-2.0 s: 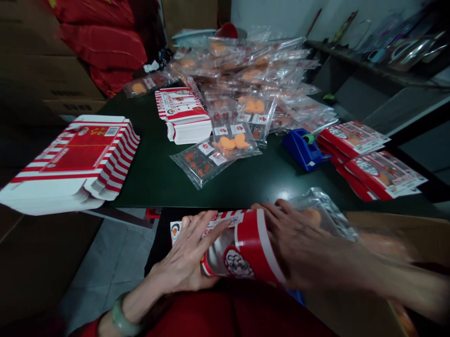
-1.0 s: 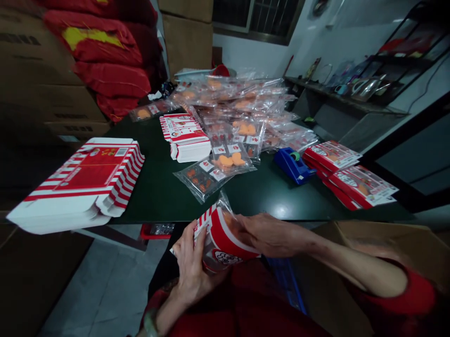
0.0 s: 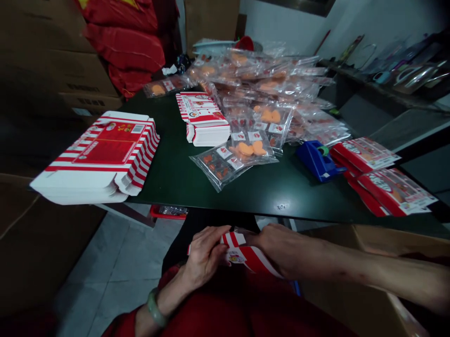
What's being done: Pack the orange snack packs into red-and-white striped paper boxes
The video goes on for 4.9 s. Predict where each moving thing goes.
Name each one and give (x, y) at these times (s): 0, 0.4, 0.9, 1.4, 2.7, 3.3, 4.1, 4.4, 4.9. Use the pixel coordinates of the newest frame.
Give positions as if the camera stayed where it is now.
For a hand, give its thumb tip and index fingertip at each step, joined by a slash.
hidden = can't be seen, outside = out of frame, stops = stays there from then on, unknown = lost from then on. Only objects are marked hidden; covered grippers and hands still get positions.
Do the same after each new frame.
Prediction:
red-and-white striped paper box: (238, 253) (242, 227) (254, 239) (239, 254) (229, 222) (231, 219) (236, 222) (233, 224) (230, 227)
orange snack pack in clear plastic: hidden hidden hidden hidden (232, 200) (234, 192) (239, 211) (235, 212) (231, 211)
left hand: (223, 244)/(230, 229) (218, 234)/(213, 209) (252, 258)/(249, 214) (244, 250)/(245, 234) (216, 209)/(207, 192) (211, 196)/(201, 191) (216, 209)/(216, 208) (216, 212)/(214, 220) (214, 215)/(218, 212)
right hand: (260, 260)/(250, 260) (248, 223)/(250, 222) (258, 229)/(261, 236) (248, 249)/(239, 235) (250, 205)/(255, 187) (246, 216)/(256, 199) (266, 217)/(263, 202) (253, 225)/(249, 209) (246, 218)/(244, 211)

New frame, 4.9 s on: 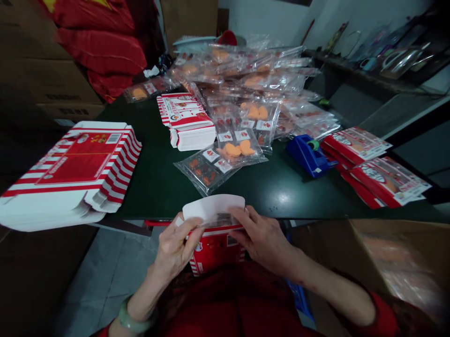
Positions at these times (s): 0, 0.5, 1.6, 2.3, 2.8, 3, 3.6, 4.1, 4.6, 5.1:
red-and-white striped paper box: (217, 240) (220, 242) (226, 234) (224, 239) (224, 242) (223, 241) (222, 244) (222, 246) (228, 243) (227, 234)
orange snack pack in clear plastic: (218, 222) (222, 231) (226, 215) hidden hidden hidden hidden hidden hidden hidden
left hand: (198, 229)/(203, 225) (203, 231)/(205, 233) (204, 219)/(205, 212) (200, 215)/(209, 220) (216, 228)/(221, 220) (213, 224)/(222, 220) (206, 233)/(219, 221) (212, 235)/(225, 228) (214, 223)/(222, 219) (212, 221)/(218, 214)
right hand: (234, 227)/(233, 220) (236, 231)/(242, 231) (255, 223)/(249, 221) (256, 219)/(241, 218) (236, 233)/(232, 220) (234, 227)/(229, 220) (243, 228)/(227, 220) (249, 232)/(243, 217) (300, 192)/(291, 185) (330, 145)/(328, 147)

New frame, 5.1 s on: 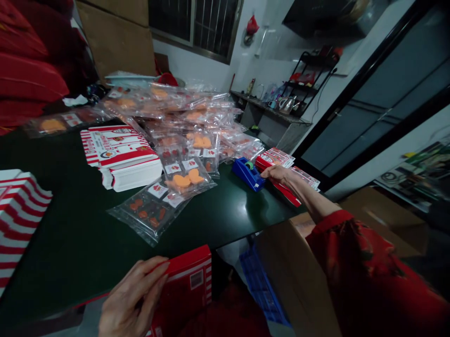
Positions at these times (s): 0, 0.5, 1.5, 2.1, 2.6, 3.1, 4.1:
red-and-white striped paper box: (181, 290) (187, 284) (210, 282) (211, 268) (349, 244) (314, 176) hidden
left hand: (161, 280)/(169, 268) (167, 270)/(174, 260) (205, 292)/(210, 292) (202, 279)/(207, 283) (281, 289)/(295, 286) (165, 216)/(161, 211) (93, 149)/(83, 145)
right hand: (261, 167)/(261, 168) (263, 180)/(262, 181) (212, 268)/(223, 291) (253, 253)/(240, 276) (367, 262)/(364, 266) (319, 182)/(317, 185) (167, 168)/(165, 159)

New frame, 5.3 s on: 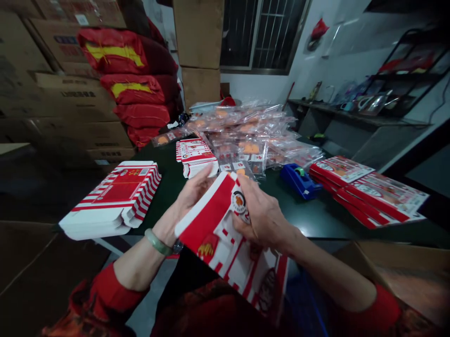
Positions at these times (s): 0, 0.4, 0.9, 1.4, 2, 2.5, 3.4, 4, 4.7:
red-and-white striped paper box: (236, 243) (226, 245) (245, 246) (225, 222) (225, 247) (228, 249) (238, 245) (235, 252) (248, 230)
right hand: (232, 216)/(234, 177) (227, 205)/(236, 177) unknown

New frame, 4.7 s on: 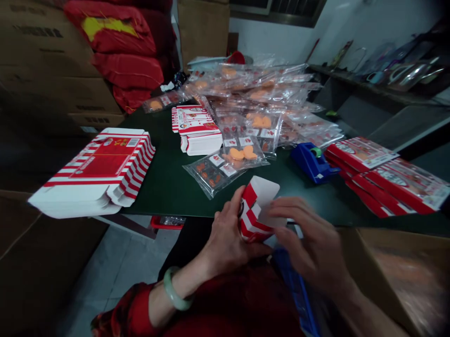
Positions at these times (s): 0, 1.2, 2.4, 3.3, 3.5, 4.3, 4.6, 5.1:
red-and-white striped paper box: (255, 215) (223, 227) (225, 228) (232, 226) (234, 225) (228, 223) (232, 224) (229, 227)
left hand: (270, 245)/(244, 186) (217, 219)/(212, 212) (209, 202)/(210, 200) (218, 202)/(214, 189) (221, 202)/(217, 188) (209, 201)/(206, 196) (212, 202)/(209, 197) (208, 211)/(208, 206)
right hand: (272, 225)/(266, 222) (245, 213)/(241, 205) (255, 201)/(253, 203) (258, 201)/(266, 204) (244, 202)/(245, 200) (251, 190)/(247, 200) (259, 192)/(255, 207) (255, 211)/(248, 209)

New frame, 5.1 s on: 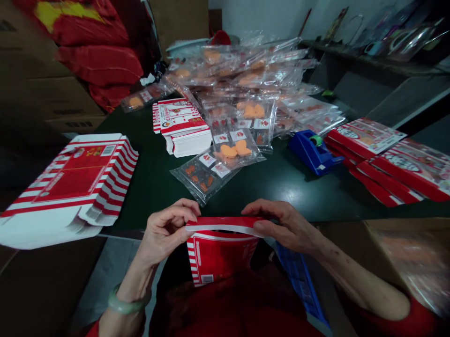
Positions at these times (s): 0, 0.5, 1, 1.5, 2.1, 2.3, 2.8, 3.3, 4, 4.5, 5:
red-and-white striped paper box: (222, 248) (223, 251) (219, 252) (213, 257) (226, 259) (233, 257) (223, 256) (230, 241) (231, 238) (246, 239) (290, 261)
left hand: (196, 230)/(196, 223) (202, 232)/(201, 226) (207, 221)/(217, 222) (196, 223)/(203, 226) (209, 223)/(219, 223) (214, 233)/(226, 237) (222, 241)/(222, 236) (221, 229)/(227, 226) (224, 229)/(227, 224) (239, 241)/(244, 237) (283, 270)/(289, 266)
right hand: (251, 225)/(243, 221) (248, 232)/(240, 222) (245, 225)/(238, 223) (234, 224)/(227, 229) (259, 234)/(242, 224) (262, 244)/(245, 226) (254, 244)/(240, 239) (342, 143)/(338, 145) (333, 153)/(330, 154) (313, 195)/(318, 210) (303, 259)/(306, 281)

